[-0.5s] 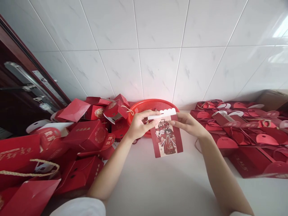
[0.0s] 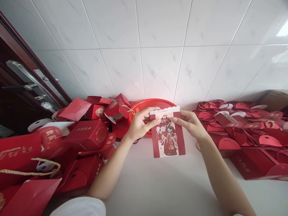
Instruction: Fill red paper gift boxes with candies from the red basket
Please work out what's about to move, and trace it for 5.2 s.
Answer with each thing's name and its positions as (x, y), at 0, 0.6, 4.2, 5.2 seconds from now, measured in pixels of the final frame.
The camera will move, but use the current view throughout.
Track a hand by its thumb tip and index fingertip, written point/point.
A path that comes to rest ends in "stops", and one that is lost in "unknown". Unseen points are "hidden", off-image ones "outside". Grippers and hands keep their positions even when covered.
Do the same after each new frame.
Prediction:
red gift box with rounded flaps and white interior: (87, 134) (87, 134) hidden (172, 152)
left hand: (162, 121)/(161, 110) (162, 125)/(162, 119) unknown
right hand: (172, 118)/(166, 116) (173, 115)/(173, 124) (176, 159)/(170, 160) (178, 159)/(177, 143)

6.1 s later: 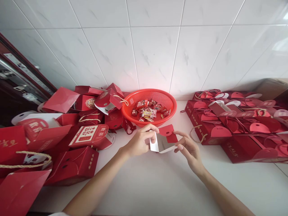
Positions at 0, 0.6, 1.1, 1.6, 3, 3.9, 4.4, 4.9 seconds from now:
red gift box with rounded flaps and white interior: (164, 140) (163, 141) (159, 144) (158, 147) (152, 143) stops
left hand: (152, 142)/(152, 145) (157, 144)/(159, 144) (156, 153)/(157, 125) (155, 156)/(149, 129) (148, 118)/(146, 112) (155, 104)/(155, 97) (156, 105)/(156, 98) (154, 108)/(157, 100)
right hand: (178, 143)/(176, 150) (173, 149)/(168, 141) (169, 152)/(160, 147) (167, 155)/(169, 133) (166, 102)/(165, 103) (158, 105)/(160, 97) (156, 101)/(158, 100) (160, 99)/(161, 101)

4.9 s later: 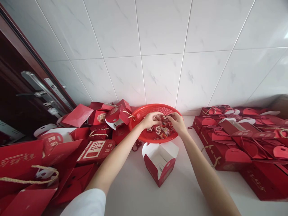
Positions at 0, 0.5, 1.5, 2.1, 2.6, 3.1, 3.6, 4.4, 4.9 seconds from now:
bunch of red wrapped candies: (167, 118) (173, 115) stops
left hand: (161, 124)/(164, 115) (159, 139)/(165, 136) (160, 123)/(157, 120) (157, 124)/(159, 125) (157, 131)/(159, 127) (158, 118)/(162, 122) unknown

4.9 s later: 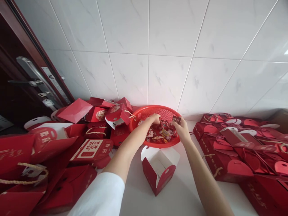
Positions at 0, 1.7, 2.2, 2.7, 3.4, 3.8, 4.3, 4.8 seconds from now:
left hand: (158, 125)/(161, 121) (160, 127)/(161, 123) (163, 127)/(163, 126) (164, 113)/(168, 114) (158, 126)/(157, 125) (157, 116)/(163, 117) (165, 113)/(170, 111) (154, 124)/(154, 122)
right hand: (171, 122)/(175, 121) (171, 121)/(174, 120) (174, 120)/(176, 119) (176, 115)/(177, 115) (176, 115)/(176, 116) (175, 116)/(175, 116) (171, 115)/(172, 115) (172, 114)/(172, 115)

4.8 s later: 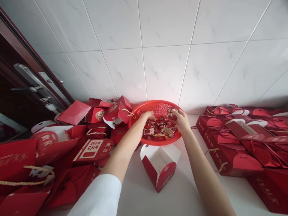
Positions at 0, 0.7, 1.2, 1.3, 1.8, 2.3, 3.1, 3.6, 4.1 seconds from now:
left hand: (155, 121)/(155, 119) (160, 122)/(159, 122) (164, 119)/(160, 121) (164, 119)/(161, 121) (160, 129)/(165, 128) (159, 128)/(163, 126) (163, 116)/(163, 117) (167, 110)/(163, 110) (167, 112)/(162, 112)

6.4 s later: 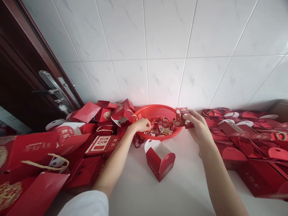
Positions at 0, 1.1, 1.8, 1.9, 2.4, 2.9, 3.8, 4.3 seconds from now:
red gift box with rounded flaps and white interior: (160, 160) (160, 160) (160, 160) (160, 160) (160, 160) (160, 160) (160, 160) (173, 160)
bunch of red wrapped candies: (183, 118) (185, 117) (186, 117) (186, 116) (186, 117) (184, 119) (180, 120) (174, 128)
left hand: (148, 130)/(150, 132) (147, 130)/(151, 130) (149, 129)/(155, 124) (150, 128)/(156, 124) (151, 128)/(151, 126) (160, 125)/(156, 127) (154, 146)/(154, 143) (166, 152)/(155, 155)
right hand: (183, 115)/(182, 113) (185, 114)/(185, 113) (186, 114)/(186, 114) (186, 114)/(186, 114) (185, 115)/(186, 114) (183, 116)/(184, 115) (179, 118)/(179, 117) (173, 127)/(172, 125)

